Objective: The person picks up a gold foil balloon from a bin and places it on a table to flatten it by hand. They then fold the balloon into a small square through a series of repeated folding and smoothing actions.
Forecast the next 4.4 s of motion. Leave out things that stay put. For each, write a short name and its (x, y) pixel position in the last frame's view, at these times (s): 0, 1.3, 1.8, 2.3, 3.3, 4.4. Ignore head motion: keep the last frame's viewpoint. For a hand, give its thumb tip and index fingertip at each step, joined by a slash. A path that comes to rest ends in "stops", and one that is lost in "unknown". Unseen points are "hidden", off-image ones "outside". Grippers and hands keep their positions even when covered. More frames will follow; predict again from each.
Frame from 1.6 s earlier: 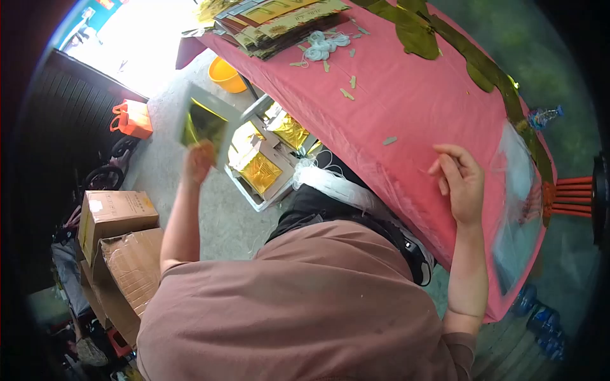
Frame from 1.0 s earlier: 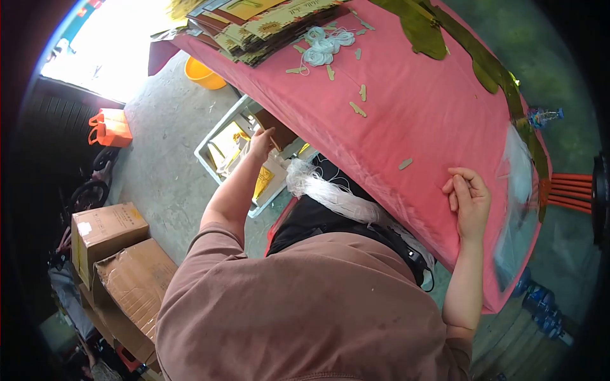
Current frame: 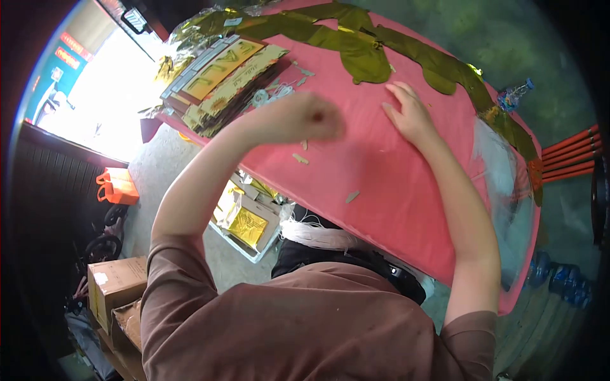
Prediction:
gold foil letter A balloon: hidden hidden (412, 68) (466, 174) (548, 231) (379, 160)

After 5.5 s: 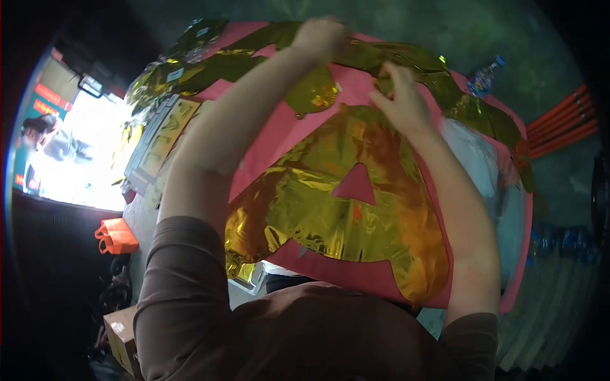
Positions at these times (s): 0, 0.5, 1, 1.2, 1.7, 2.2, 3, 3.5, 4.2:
gold foil letter A balloon: (338, 200) (338, 200) (338, 200) (338, 200) (306, 200) (286, 206) (285, 206) (289, 211) (311, 202)
gold foil letter F balloon: (391, 59) (445, 49) (522, 36) (491, 44) (358, 239) (338, 243) (351, 227) (358, 219) (392, 199)
left hand: (348, 47)/(344, 41) (383, 82)/(386, 57) (390, 95)/(390, 71) (361, 102)/(362, 86) (345, 155)/(354, 134) (328, 156)/(337, 130) (323, 149)/(329, 125) (348, 147)/(352, 132) (348, 150)/(352, 135)
right hand: (371, 91)/(384, 70) (457, 27)/(466, 26) unknown

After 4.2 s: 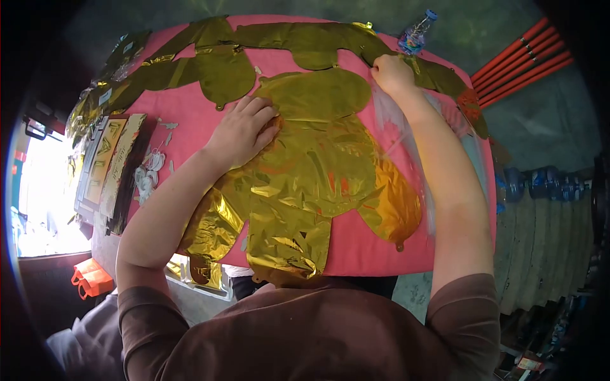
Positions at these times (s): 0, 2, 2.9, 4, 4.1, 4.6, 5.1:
gold foil letter F balloon: (305, 162) (297, 165) (299, 163) (301, 165) (301, 165) (304, 162) (298, 176)
gold foil letter L balloon: (438, 78) (435, 76) (438, 77) (419, 56) (444, 58) (518, 83) (525, 56)
right hand: (371, 71)/(376, 65) (374, 61)/(381, 62) (377, 66)/(369, 55) (416, 60)/(428, 37) (446, 53)/(460, 42) (558, 103)/(558, 101) unknown

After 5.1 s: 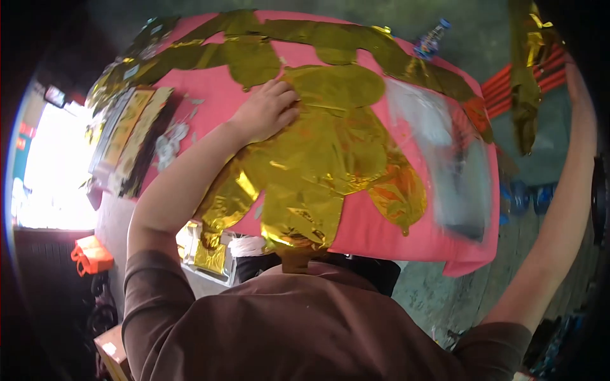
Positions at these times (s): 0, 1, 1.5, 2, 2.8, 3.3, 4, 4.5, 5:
gold foil letter A balloon: (253, 171) (250, 177) (235, 181) (235, 187) (233, 187) (248, 184) (364, 162) (376, 157) (299, 173)
gold foil letter L balloon: (527, 62) (318, 152) (309, 168) (302, 164) (300, 159) (301, 180) (303, 175) (301, 174) (299, 236)
left hand: (296, 110)/(295, 99) (295, 110)/(297, 95) (273, 133)/(277, 118) (266, 156)/(271, 142) (257, 146)/(260, 136) (335, 93)/(340, 90) (335, 97)/(337, 92) (332, 100)/(340, 92) (325, 99)/(326, 98)

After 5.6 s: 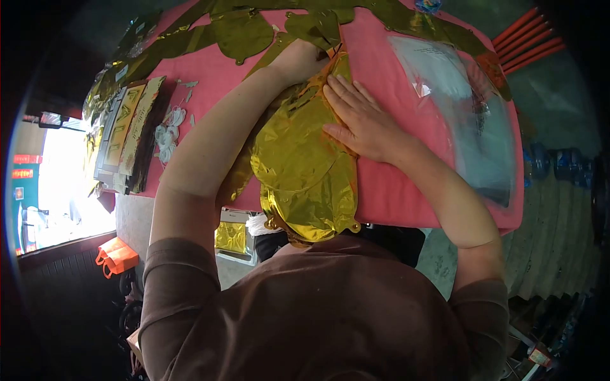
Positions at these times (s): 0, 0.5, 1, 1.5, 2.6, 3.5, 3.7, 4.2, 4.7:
gold foil letter A balloon: (300, 148) (295, 139) (298, 135) (295, 136) (262, 137) (305, 145) stops
left hand: (328, 61)/(325, 55) (323, 25)/(329, 19) (342, 47)/(341, 37) (341, 48)/(342, 34) (212, 155)/(206, 138) (275, 115)/(278, 102) (278, 105)/(281, 78) (292, 120)/(293, 82) (274, 129)/(282, 102)
right hand: (326, 127)/(328, 84) (326, 129)/(328, 86) (327, 129)/(327, 88) (321, 127)/(320, 87) (318, 132)/(319, 84) (329, 126)/(318, 83) (329, 126)/(319, 84) (331, 109)/(321, 76) (320, 130)/(310, 90)

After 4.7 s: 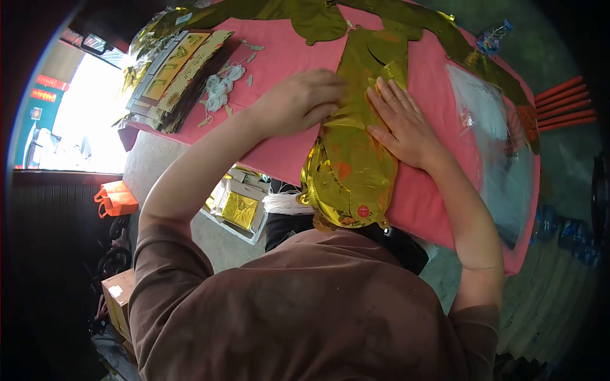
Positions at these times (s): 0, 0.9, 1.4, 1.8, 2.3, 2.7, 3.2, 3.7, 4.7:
gold foil letter A balloon: (358, 135) (359, 159) (361, 157) (359, 156) (362, 153) (379, 97) (369, 95) stops
left hand: (333, 112)/(346, 90) (313, 186)/(335, 158) (321, 162)/(340, 148) (316, 161)/(332, 148) (313, 146)/(327, 141) (332, 105)/(327, 113) (323, 93)/(324, 92) (356, 143)/(372, 113) (354, 141)/(373, 116)

